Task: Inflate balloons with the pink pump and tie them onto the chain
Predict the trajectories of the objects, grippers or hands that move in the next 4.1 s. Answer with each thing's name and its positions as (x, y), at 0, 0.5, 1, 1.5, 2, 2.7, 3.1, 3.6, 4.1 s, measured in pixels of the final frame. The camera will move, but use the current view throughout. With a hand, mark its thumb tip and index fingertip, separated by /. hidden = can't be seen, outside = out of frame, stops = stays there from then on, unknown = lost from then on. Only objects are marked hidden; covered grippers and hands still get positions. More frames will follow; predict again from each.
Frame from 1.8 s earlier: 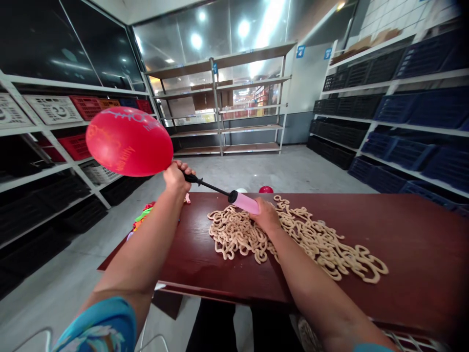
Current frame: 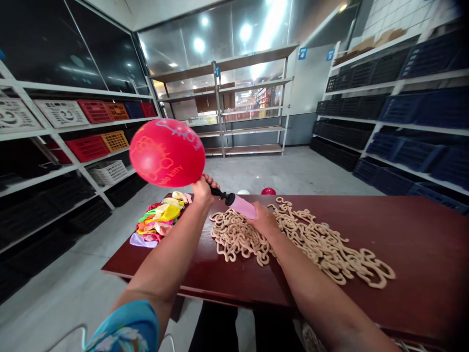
red Hello Kitty balloon: (167, 153) (142, 143) (175, 151) (141, 145) (175, 159) (163, 160) (162, 159) (151, 163) (159, 158)
left hand: (209, 177)/(205, 179) (195, 167)/(192, 168) (211, 176)/(208, 180) (190, 169)/(186, 170) (210, 183)/(207, 185) (209, 180)/(205, 182) (203, 179)/(200, 181) (197, 181)/(193, 182) (201, 180)/(197, 182)

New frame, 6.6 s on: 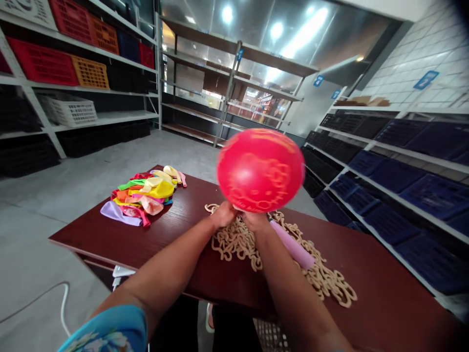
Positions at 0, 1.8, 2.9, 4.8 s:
red Hello Kitty balloon: (260, 170) (222, 148) (222, 164) (238, 169)
beige plastic chain hook: hidden (223, 203) (232, 195) (228, 195)
left hand: (240, 210)/(238, 214) (209, 180)/(211, 187) (228, 191)/(230, 196) (233, 197)/(228, 200)
right hand: (236, 201)/(235, 196) (225, 201)/(224, 205) (236, 187)/(232, 191) (241, 197)/(235, 202)

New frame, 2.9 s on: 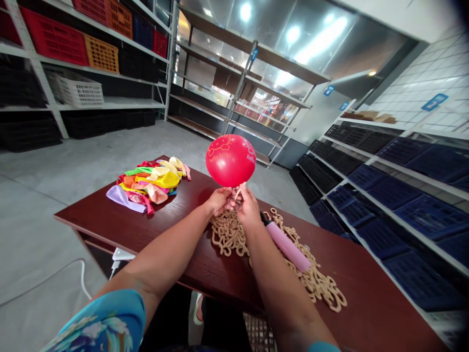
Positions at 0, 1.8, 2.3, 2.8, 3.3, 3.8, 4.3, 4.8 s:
red Hello Kitty balloon: (231, 160) (246, 168) (277, 179) (235, 164) (244, 174) (244, 175) (243, 171) (244, 171)
left hand: (233, 188)/(235, 194) (238, 194)/(233, 197) (238, 195)/(233, 198) (229, 191)/(227, 201) (234, 198)/(233, 204) stops
right hand: (243, 184)/(238, 188) (245, 196)/(239, 199) unknown

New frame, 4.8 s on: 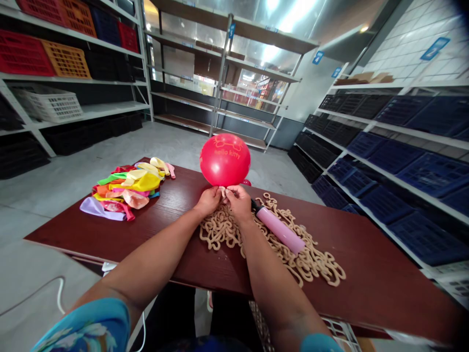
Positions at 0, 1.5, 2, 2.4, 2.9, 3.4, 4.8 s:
red Hello Kitty balloon: (225, 160) (215, 169) (237, 166) (242, 164) hidden hidden hidden
light pink balloon: (171, 170) (171, 170) (171, 170) (171, 170) (169, 166) (214, 188) (217, 187)
beige plastic chain hook: (224, 193) (231, 199) (223, 186) (223, 176) hidden hidden hidden
left hand: (221, 189)/(222, 196) (234, 202)/(227, 208) (223, 182)/(222, 189) (214, 172)/(206, 169) (173, 174)/(172, 171) (208, 180)/(207, 182) (225, 188)/(228, 200)
right hand: (226, 190)/(227, 189) (237, 189)/(236, 191) (228, 189)/(226, 192) (225, 190)/(224, 194) (222, 191)/(221, 194) (222, 189)/(214, 196) (220, 195)/(215, 194)

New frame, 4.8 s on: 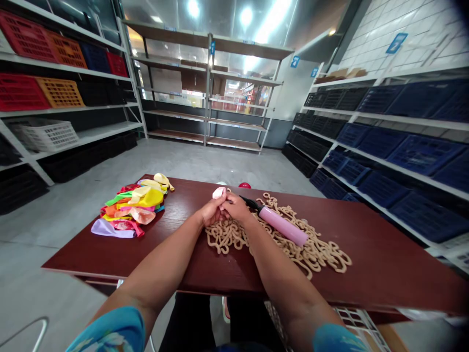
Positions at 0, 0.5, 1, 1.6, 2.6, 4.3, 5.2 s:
pink hand pump: (279, 224) (273, 219) (252, 224) (247, 218) (235, 204) (239, 201) (245, 200)
light pink balloon: (218, 194) (198, 197) (198, 196) (194, 200) (188, 202) (191, 173) (166, 148)
left hand: (226, 193)/(231, 204) (206, 186)/(211, 185) (205, 187)/(207, 184) (211, 187)/(211, 186) (195, 183)/(201, 193) (199, 168)/(201, 177) (184, 149)/(188, 161)
right hand: (222, 201)/(218, 201) (270, 221)/(277, 213) (258, 233)/(257, 215) (253, 228)/(254, 212) (239, 212)/(240, 195) (242, 211)/(248, 201) (247, 210)/(250, 203)

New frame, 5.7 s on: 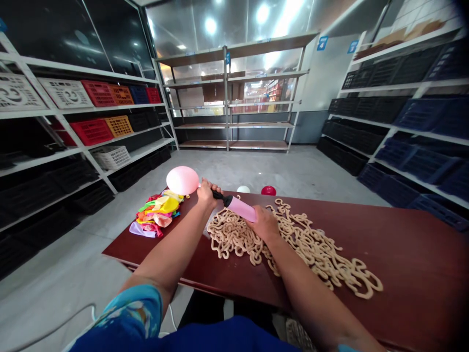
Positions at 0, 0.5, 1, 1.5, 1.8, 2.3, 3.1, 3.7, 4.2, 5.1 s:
light pink balloon: (182, 180) (151, 170) (180, 186) (135, 167) (162, 169) (150, 175) (178, 180) (129, 154) (177, 175) (164, 170)
left hand: (206, 177)/(209, 187) (177, 165)/(181, 175) (206, 179)/(211, 191) (170, 161)/(175, 174) (194, 167)/(199, 181) (185, 172)/(190, 183) (209, 177)/(214, 189) (171, 155)/(175, 169) (210, 176)/(214, 188) (201, 173)/(205, 183)

